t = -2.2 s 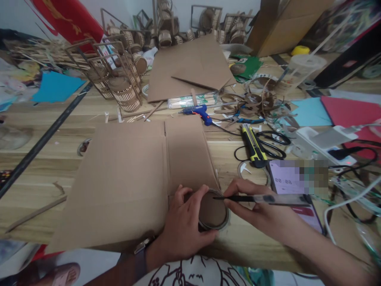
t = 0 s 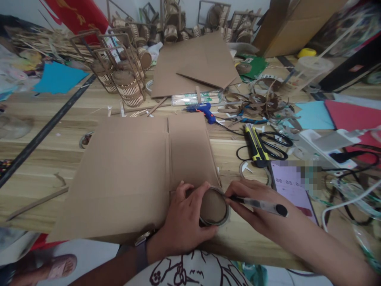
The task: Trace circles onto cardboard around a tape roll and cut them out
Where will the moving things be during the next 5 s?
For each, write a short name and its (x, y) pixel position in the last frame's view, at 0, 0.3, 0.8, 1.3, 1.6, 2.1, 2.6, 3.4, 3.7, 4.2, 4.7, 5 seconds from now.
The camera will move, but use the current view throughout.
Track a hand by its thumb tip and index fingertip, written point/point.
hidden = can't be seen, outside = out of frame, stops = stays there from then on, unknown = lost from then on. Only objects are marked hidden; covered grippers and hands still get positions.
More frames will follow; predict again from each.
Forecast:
black and clear pen: (257, 204) (266, 213) (264, 240) (264, 218) (251, 208) (261, 222) (264, 208) (240, 203) (250, 216) (278, 245) (248, 219) (245, 224)
right hand: (229, 197)/(231, 205) (231, 201)/(229, 207) (236, 211)/(227, 214) (233, 214)/(232, 219) (230, 202)/(228, 210) (233, 204)/(229, 212) (233, 213)/(231, 217) (211, 206)/(208, 208) (222, 202)/(214, 203) (234, 217)/(231, 221) (218, 203)/(212, 203) (214, 205)/(209, 206)

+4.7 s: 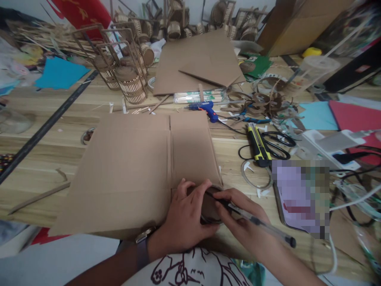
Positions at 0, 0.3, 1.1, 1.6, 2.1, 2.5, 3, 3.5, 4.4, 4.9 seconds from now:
black and clear pen: (250, 218) (246, 222) (251, 218) (249, 197) (288, 194) (239, 206) (280, 189) (229, 168) (218, 199) (211, 201)
white tape roll: (213, 205) (213, 205) (213, 206) (214, 205) (215, 205) (215, 204) (246, 177) (214, 156) (200, 198) (192, 199)
large creased cardboard sheet: (146, 171) (146, 171) (146, 171) (146, 171) (146, 171) (146, 171) (146, 171) (146, 171) (170, 156) (165, 153)
right hand: (219, 202)/(214, 201) (216, 203)/(211, 204) (218, 212)/(214, 219) (230, 210)/(228, 217) (239, 181)/(229, 183) (230, 197)/(229, 198) (251, 174)/(256, 172) (203, 156)/(211, 153) (223, 193)/(211, 193) (216, 194)/(203, 193)

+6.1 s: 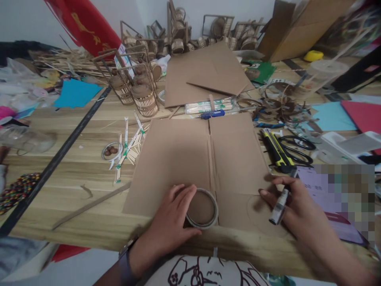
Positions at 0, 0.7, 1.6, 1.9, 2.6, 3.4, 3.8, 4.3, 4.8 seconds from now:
left hand: (199, 237)/(195, 189) (207, 238)/(201, 191) (204, 237)/(202, 193) (206, 235)/(203, 191) (208, 235)/(204, 188) (207, 233)/(204, 191) (205, 231)/(204, 192) stops

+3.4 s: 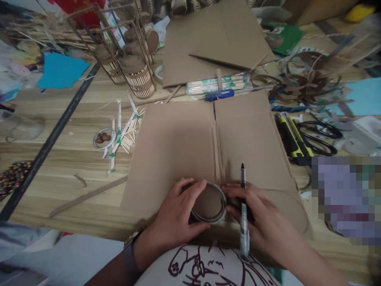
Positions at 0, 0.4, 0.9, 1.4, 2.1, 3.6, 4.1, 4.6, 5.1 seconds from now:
black and clear pen: (244, 212) (244, 212) (243, 211) (242, 212) (279, 228) (244, 212) (245, 219) (253, 215) (240, 218)
left hand: (207, 225)/(206, 183) (205, 223)/(205, 184) (204, 224)/(205, 183) (204, 222)/(203, 183) (199, 221)/(203, 183) (198, 220)/(202, 180) (200, 218)/(202, 180) (198, 220)/(202, 180) (199, 217)/(202, 180)
right hand: (234, 203)/(225, 199) (234, 204)/(225, 200) (233, 202)/(224, 199) (232, 201)/(224, 198) (240, 207)/(224, 202) (214, 196)/(210, 198) (212, 202)/(208, 206) (217, 195)/(214, 198) (210, 201)/(206, 204)

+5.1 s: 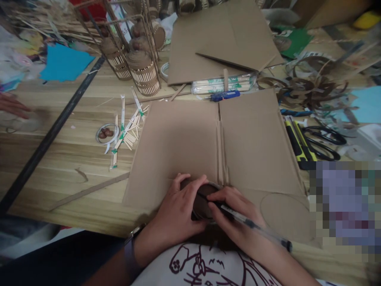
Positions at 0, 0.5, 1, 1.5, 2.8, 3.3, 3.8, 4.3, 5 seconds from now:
black and clear pen: (244, 219) (246, 221) (246, 223) (245, 225) (244, 208) (242, 207) (243, 200) (250, 192) (250, 186)
right hand: (213, 201)/(209, 204) (215, 203)/(211, 206) (215, 208)/(212, 214) (216, 211)/(212, 219) (220, 207)/(219, 217) (218, 208)/(218, 219) (221, 206)/(221, 216) (227, 202)/(230, 211) (226, 194)/(229, 205)

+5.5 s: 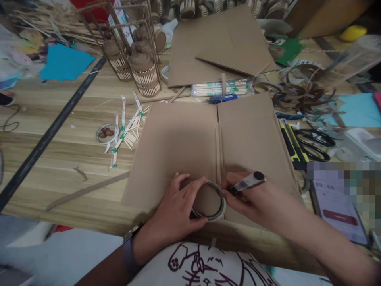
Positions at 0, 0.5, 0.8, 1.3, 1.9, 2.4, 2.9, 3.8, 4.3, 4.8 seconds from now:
black and clear pen: (243, 185) (249, 214) (243, 219) (268, 245) (238, 218) (297, 224) (253, 237) (291, 211) (238, 186) (218, 173)
left hand: (202, 218)/(205, 181) (201, 218)/(205, 180) (201, 219)/(204, 181) (202, 219)/(205, 181) (211, 221)/(207, 181) (217, 220)/(211, 184) stops
right hand: (224, 189)/(230, 200) (220, 199)/(215, 201) (215, 201)/(208, 203) (235, 206)/(226, 206) (225, 205)/(221, 202) (253, 195)/(236, 186) (228, 207)/(220, 204) (244, 204)/(236, 206) (221, 199)/(221, 207) (216, 188)/(218, 196)

